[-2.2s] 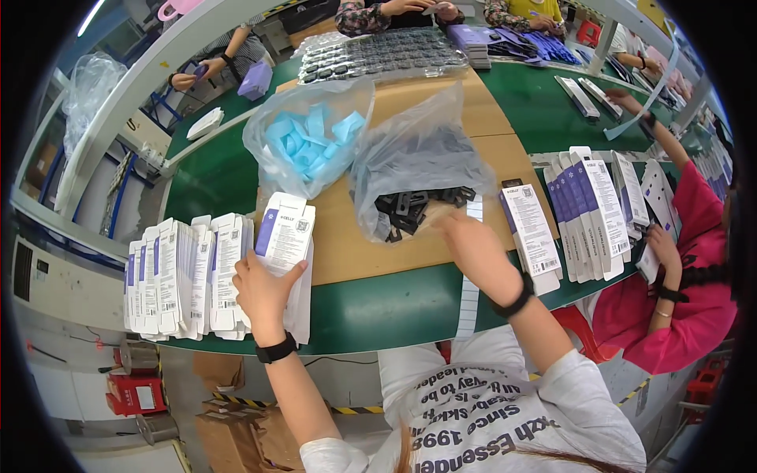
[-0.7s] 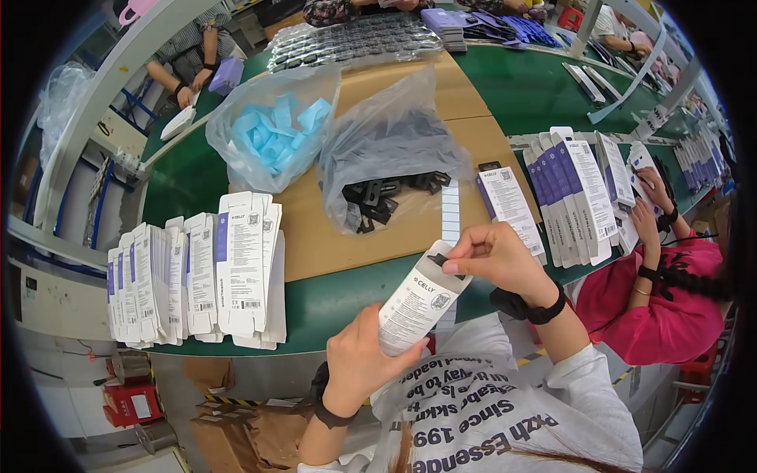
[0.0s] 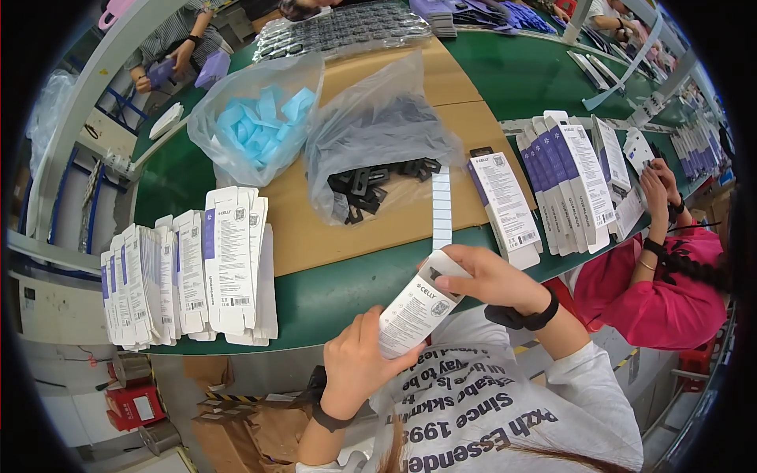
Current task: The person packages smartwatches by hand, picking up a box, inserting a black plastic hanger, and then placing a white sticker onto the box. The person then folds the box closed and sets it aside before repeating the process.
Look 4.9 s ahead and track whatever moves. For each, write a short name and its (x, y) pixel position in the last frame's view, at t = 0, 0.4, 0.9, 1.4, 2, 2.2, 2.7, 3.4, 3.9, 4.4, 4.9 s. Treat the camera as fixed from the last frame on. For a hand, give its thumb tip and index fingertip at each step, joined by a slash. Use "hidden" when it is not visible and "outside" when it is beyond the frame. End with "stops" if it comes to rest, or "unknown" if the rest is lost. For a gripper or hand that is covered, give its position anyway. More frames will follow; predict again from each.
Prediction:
white and purple smartwatch box: (418, 311) (420, 316) (365, 333) (358, 330) (408, 332) (416, 335) (419, 330) (434, 349) (436, 356) stops
strip of white stickers: (441, 231) (441, 231) (442, 245) stops
black plastic hanger: (436, 276) (433, 282) (371, 291) (345, 289) (426, 295) (429, 297) (422, 291) (417, 310) stops
small white sticker: hidden hidden hidden hidden hidden hidden (431, 289) (417, 309) hidden hidden hidden
left hand: (416, 345)/(379, 312) (420, 348)/(386, 316) (381, 342)/(363, 334) (375, 336)/(360, 328) (409, 337)/(393, 332) (419, 340)/(400, 338) (416, 338)/(408, 333) (414, 339)/(411, 321) (414, 336)/(411, 327) (409, 324)/(405, 320) (416, 334)/(409, 325)
right hand: (434, 286)/(421, 271) (436, 290)/(430, 274) (445, 319)/(447, 302) (448, 323)/(449, 319) (457, 302)/(456, 293) (450, 302)/(450, 294) (432, 294)/(434, 279) (449, 328)/(434, 303) (450, 331)/(444, 314) (441, 311)/(436, 307) (446, 324)/(440, 314)

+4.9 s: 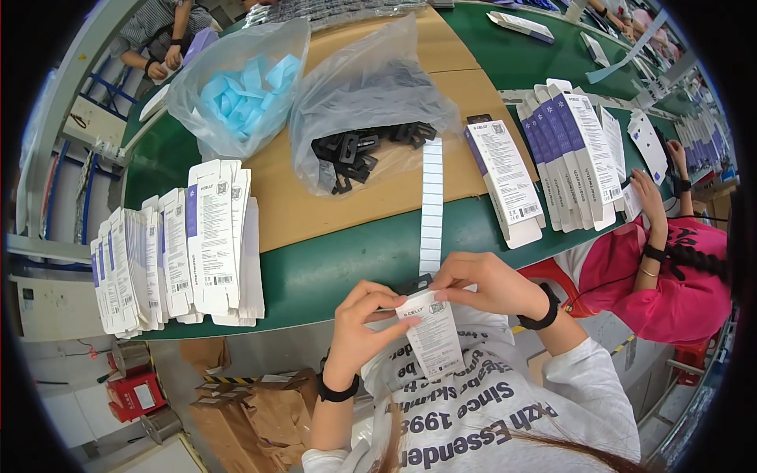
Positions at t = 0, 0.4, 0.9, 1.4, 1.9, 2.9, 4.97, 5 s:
white and purple smartwatch box: (432, 335) (432, 335) (512, 179) stops
white and purple smartwatch box: hidden hidden (209, 236) (220, 231) (210, 216) (340, 266) (376, 292) (377, 294)
stack of flat smartwatch boxes: (219, 238) (219, 238) (219, 238) (228, 237) (221, 220) (350, 270) (338, 265) (338, 265)
strip of white stickers: (432, 213) (432, 213) (432, 213) (432, 213) (436, 214) (446, 201) stops
black plastic hanger: (415, 285) (418, 291) (492, 114) (482, 119) stops
left hand: (410, 312)/(402, 302) (411, 323)/(403, 308) (291, 253)/(238, 222) (254, 244)/(197, 207) (257, 265)/(170, 214) (361, 304)/(322, 234) (379, 317)/(337, 289) (380, 318)/(338, 290)
right hand: (443, 301)/(436, 290) (445, 317)/(435, 295) (507, 208)/(521, 146) (415, 277)/(403, 219) (432, 282)/(424, 242) (363, 146)/(358, 142) (430, 278)/(416, 236) (433, 283)/(416, 238)

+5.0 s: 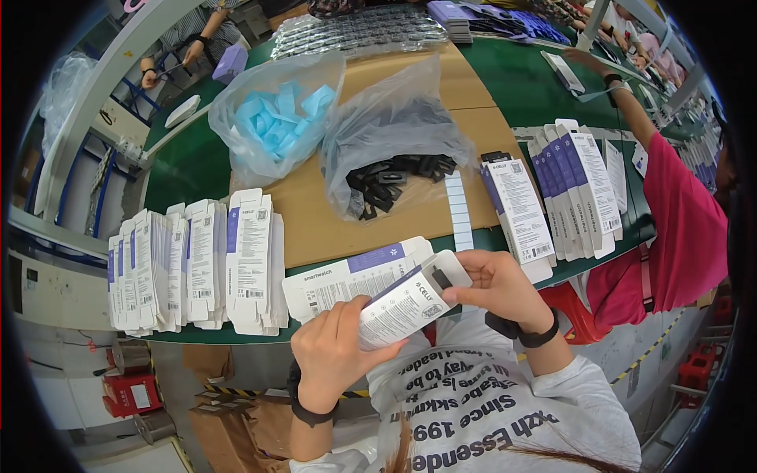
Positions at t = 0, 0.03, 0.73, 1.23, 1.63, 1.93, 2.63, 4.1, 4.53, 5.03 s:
white and purple smartwatch box: (400, 309) (400, 310) (415, 318) (436, 341) (395, 360) (398, 359) (425, 350) (449, 350) (449, 363) (450, 360)
strip of white stickers: (460, 228) (460, 228) (460, 228) (460, 228) (463, 243) stops
black plastic hanger: (441, 279) (442, 281) (440, 287) (459, 313) (408, 335) (410, 333) (447, 325) (436, 308) stops
left hand: (398, 333)/(363, 305) (398, 334)/(363, 306) (414, 345)/(381, 315) (436, 368)/(404, 345) (408, 370)/(391, 359) (408, 367)/(395, 353) (428, 357)/(405, 353) (431, 343)/(417, 316) (422, 340)/(423, 330) (424, 332)/(421, 323)
right hand: (446, 299)/(435, 261) (448, 303)/(435, 263) (450, 303)/(441, 277) (461, 320)/(455, 303) (477, 317)/(476, 303) (474, 313)/(475, 309) (461, 335)/(466, 325) (464, 336)/(454, 311) (463, 332)/(460, 316) (464, 322)/(460, 311)

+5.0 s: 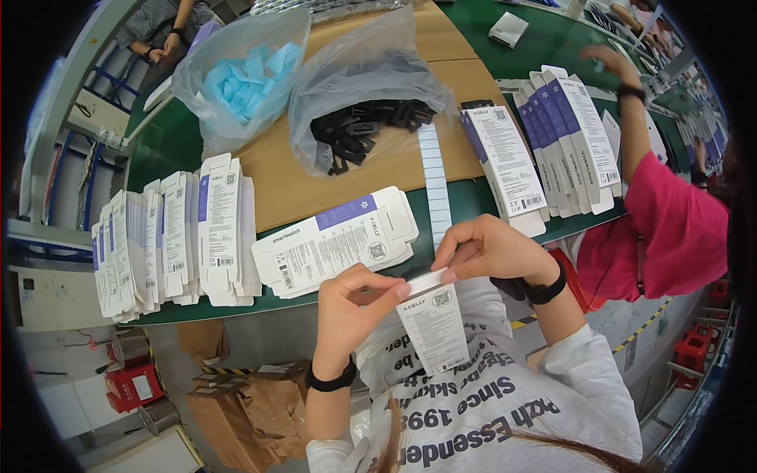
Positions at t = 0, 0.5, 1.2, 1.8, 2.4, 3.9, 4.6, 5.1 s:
white and purple smartwatch box: (434, 326) (432, 326) (433, 323) (434, 324) (434, 325) (515, 148) stops
white and purple smartwatch box: (335, 242) (335, 242) (335, 242) (335, 242) (335, 242) (344, 241) (351, 249) (367, 259)
black plastic hanger: (417, 274) (417, 277) (412, 278) (416, 280) (415, 278) (474, 88) stops
black plastic hanger: hidden hidden hidden hidden hidden hidden (393, 203) (404, 218)
left hand: (402, 294)/(398, 285) (411, 311)/(407, 286) (409, 299)/(404, 289) (415, 312)/(408, 292) (414, 303)/(405, 294) (354, 282)/(328, 209) (368, 282)/(318, 242) (375, 291)/(327, 253)
right hand: (446, 283)/(442, 270) (447, 289)/(441, 279) (441, 283)/(442, 276) (448, 288)/(440, 279) (450, 287)/(442, 279) (373, 142)/(364, 123) (402, 219)/(406, 203) (413, 234)/(415, 220)

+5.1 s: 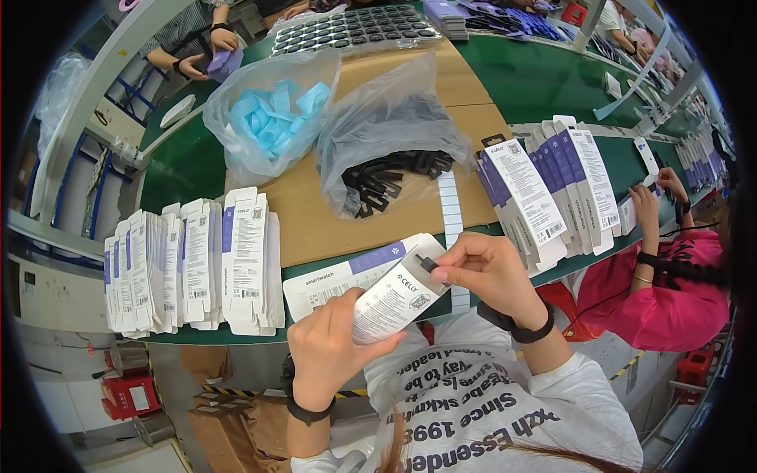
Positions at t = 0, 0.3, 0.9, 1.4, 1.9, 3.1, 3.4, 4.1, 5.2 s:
white and purple smartwatch box: (393, 299) (405, 313) (420, 335) (388, 350) (399, 343) (415, 347) (434, 326) (469, 359) (473, 369)
strip of white stickers: (452, 225) (452, 225) (452, 225) (456, 244) (459, 257) hidden hidden hidden hidden
black plastic hanger: (428, 264) (436, 287) (441, 306) (406, 320) (421, 312) (437, 312) (417, 279) (460, 314) (463, 324)
small white sticker: hidden hidden hidden hidden (476, 309) (438, 311) (416, 278) hidden hidden
left hand: (399, 328)/(358, 293) (403, 344)/(367, 311) (421, 363)/(388, 335) (402, 364)/(369, 346) (407, 357)/(370, 348) (428, 359)/(389, 355) (444, 347)/(403, 324) (446, 343)/(448, 334) (448, 350)/(448, 338)
right hand: (436, 278)/(438, 265) (438, 301)/(418, 276) (445, 312)/(436, 293) (462, 313)/(465, 303) (477, 313)/(481, 306) (448, 307)/(444, 290) (457, 331)/(477, 269) (481, 339)/(479, 318) (485, 340)/(478, 329)

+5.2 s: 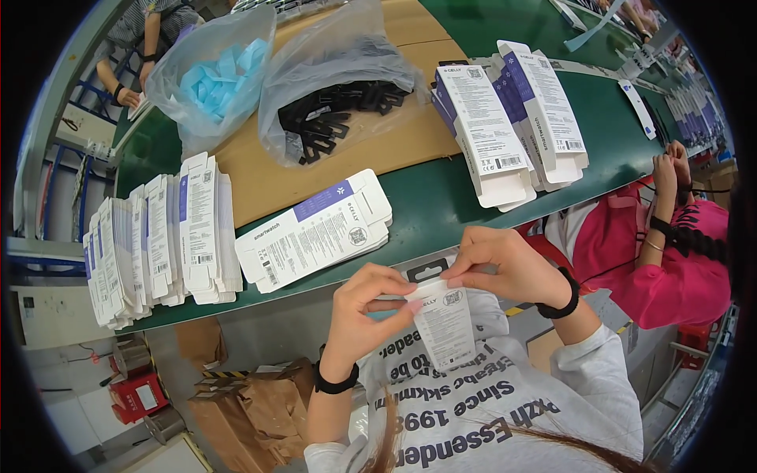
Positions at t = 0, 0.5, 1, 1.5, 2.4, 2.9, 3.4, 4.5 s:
white and purple smartwatch box: (445, 325) (448, 325) (448, 327) (439, 263) (506, 125) stops
strip of white stickers: hidden hidden hidden hidden (394, 298) (412, 170) (400, 180) (401, 191)
black plastic hanger: (427, 271) (434, 272) (435, 280) (410, 229) (461, 57) stops
left hand: (414, 304)/(412, 289) (426, 319)/(415, 291) (423, 320)/(415, 304) (396, 310)/(372, 283) (382, 334)/(386, 317) (343, 137)/(336, 116) (352, 125)/(346, 124) (345, 183)/(347, 151)
right hand: (457, 289)/(447, 277) (463, 293)/(452, 278) (459, 305)/(454, 290) (448, 314)/(450, 249) (425, 332)/(415, 315) (423, 183)/(408, 165) (406, 196)/(396, 163) (424, 202)/(416, 174)

